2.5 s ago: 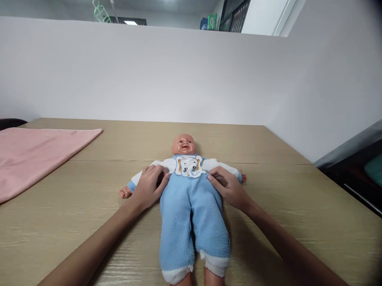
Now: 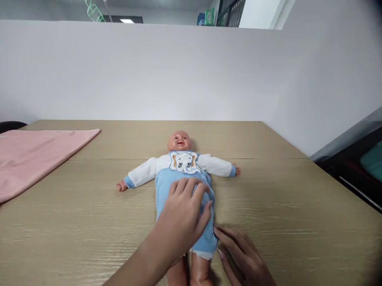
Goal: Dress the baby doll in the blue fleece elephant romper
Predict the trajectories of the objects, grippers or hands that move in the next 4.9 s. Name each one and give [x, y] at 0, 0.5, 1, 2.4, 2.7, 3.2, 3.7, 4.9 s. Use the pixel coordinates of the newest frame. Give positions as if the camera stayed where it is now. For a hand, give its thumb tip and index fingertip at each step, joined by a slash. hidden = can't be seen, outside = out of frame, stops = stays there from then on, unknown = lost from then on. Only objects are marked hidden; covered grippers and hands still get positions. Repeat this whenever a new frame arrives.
baby doll in blue fleece romper: [183, 180] [185, 180] [178, 176] [144, 171] stops
left hand: [209, 202]/[211, 196] [220, 172]/[222, 163] [191, 141]/[185, 130] [128, 148]/[132, 149] [129, 147]/[134, 144] stops

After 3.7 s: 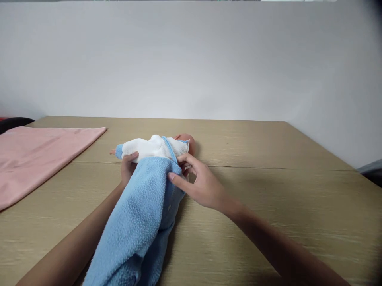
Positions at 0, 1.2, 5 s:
right hand: [169, 176]/[174, 169] [166, 184]/[180, 189] [179, 200]/[187, 196]

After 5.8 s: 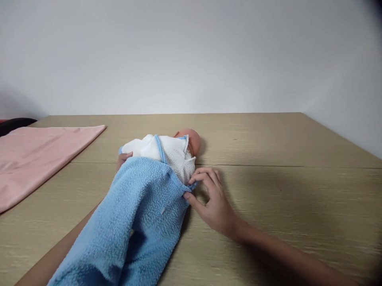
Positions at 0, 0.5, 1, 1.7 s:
baby doll in blue fleece romper: [149, 191] [154, 193] [189, 217] [214, 231]
right hand: [187, 193]/[191, 187] [193, 221]/[199, 217] [254, 186]/[215, 179] [279, 205]/[266, 213]

